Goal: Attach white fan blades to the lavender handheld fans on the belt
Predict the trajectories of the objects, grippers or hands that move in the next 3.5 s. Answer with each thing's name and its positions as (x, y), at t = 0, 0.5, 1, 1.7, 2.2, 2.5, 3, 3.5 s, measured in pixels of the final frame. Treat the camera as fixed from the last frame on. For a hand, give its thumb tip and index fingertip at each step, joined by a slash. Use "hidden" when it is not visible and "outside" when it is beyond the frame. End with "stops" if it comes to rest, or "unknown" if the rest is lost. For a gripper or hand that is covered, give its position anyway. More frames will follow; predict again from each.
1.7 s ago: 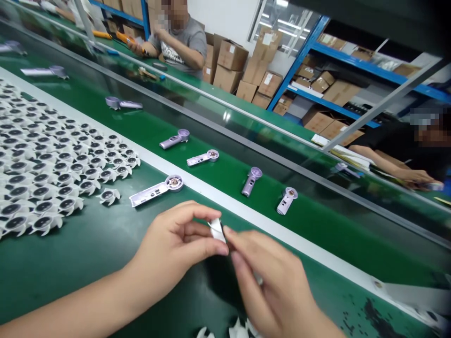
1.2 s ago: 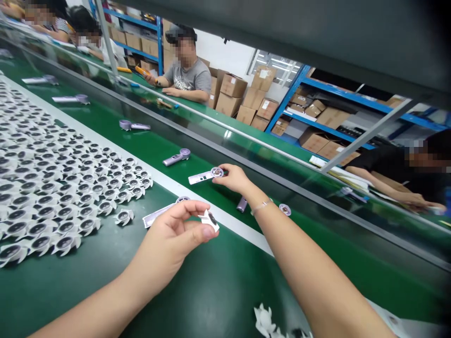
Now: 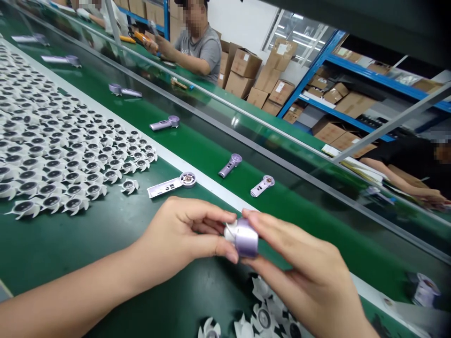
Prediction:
lavender handheld fan: (245, 239) (289, 207) (281, 203) stops
white fan blade: (209, 330) (209, 330) (223, 278) (241, 267) (238, 270) (233, 242) (212, 190) (229, 214)
lavender handheld fan: (262, 186) (262, 186) (262, 186) (262, 186) (262, 186) (262, 186) (213, 158) (235, 242)
left hand: (242, 260)/(241, 231) (249, 321)/(256, 266) (221, 280)/(237, 270) (251, 286)/(264, 257) (251, 305)/(244, 267) (244, 259)/(241, 234) (214, 190)/(218, 186) (238, 230)/(241, 200)
right hand: (253, 252)/(245, 220) (297, 197)/(297, 197) (369, 337)/(357, 332) (289, 284)/(286, 294) (251, 271)/(244, 278) (253, 254)/(235, 236) (216, 154)/(218, 152) (248, 241)/(255, 210)

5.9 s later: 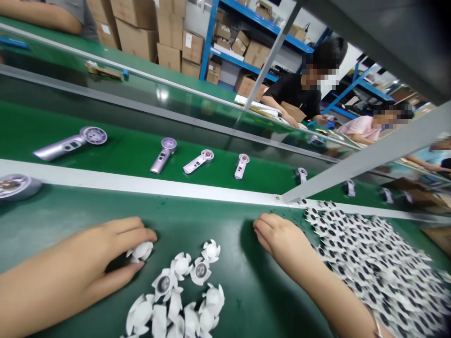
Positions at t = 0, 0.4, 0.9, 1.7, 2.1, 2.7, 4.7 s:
white fan blade: (141, 251) (127, 228) (113, 230) (76, 188) (63, 197) (82, 219) hidden
lavender handheld fan: (199, 161) (199, 161) (199, 161) (156, 154) (111, 193) (47, 236) (142, 160)
left hand: (137, 252)/(156, 237) (126, 242)/(136, 217) (118, 252)/(114, 220) (79, 200)/(81, 184) (68, 220)/(70, 184) (81, 237)/(91, 198) (113, 244)/(132, 217)
right hand: (261, 229)/(257, 233) (173, 226)/(167, 235) (137, 227)/(126, 238) (169, 155)/(164, 143) (111, 210)/(132, 169) (98, 250)/(75, 185) (206, 217)/(204, 226)

